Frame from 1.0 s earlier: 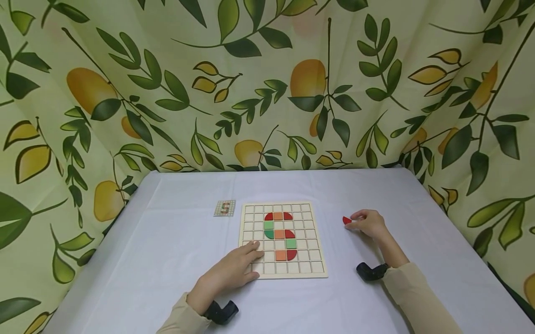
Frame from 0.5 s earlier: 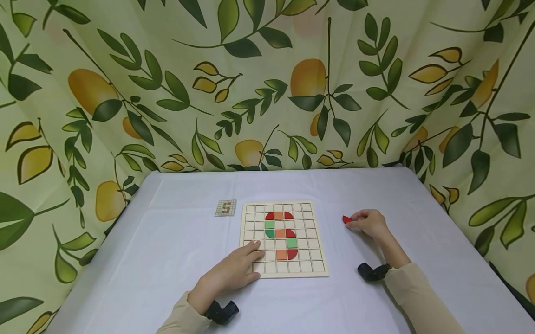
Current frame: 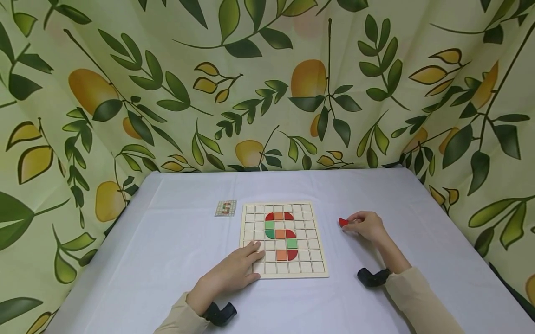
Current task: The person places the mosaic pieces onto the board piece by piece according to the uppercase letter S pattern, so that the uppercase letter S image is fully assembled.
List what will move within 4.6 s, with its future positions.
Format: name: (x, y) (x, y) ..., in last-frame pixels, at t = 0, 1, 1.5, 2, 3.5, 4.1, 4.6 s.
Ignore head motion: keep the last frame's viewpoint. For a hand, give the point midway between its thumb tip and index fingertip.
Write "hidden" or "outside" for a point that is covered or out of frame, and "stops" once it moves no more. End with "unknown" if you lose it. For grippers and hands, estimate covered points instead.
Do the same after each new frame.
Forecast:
red quarter-circle mosaic piece: (343, 223) (329, 227) (319, 231) (310, 235) (286, 246) (277, 253) (273, 255)
right hand: (350, 228) (336, 231) (326, 236) (317, 240) (292, 252) (283, 259) (278, 261)

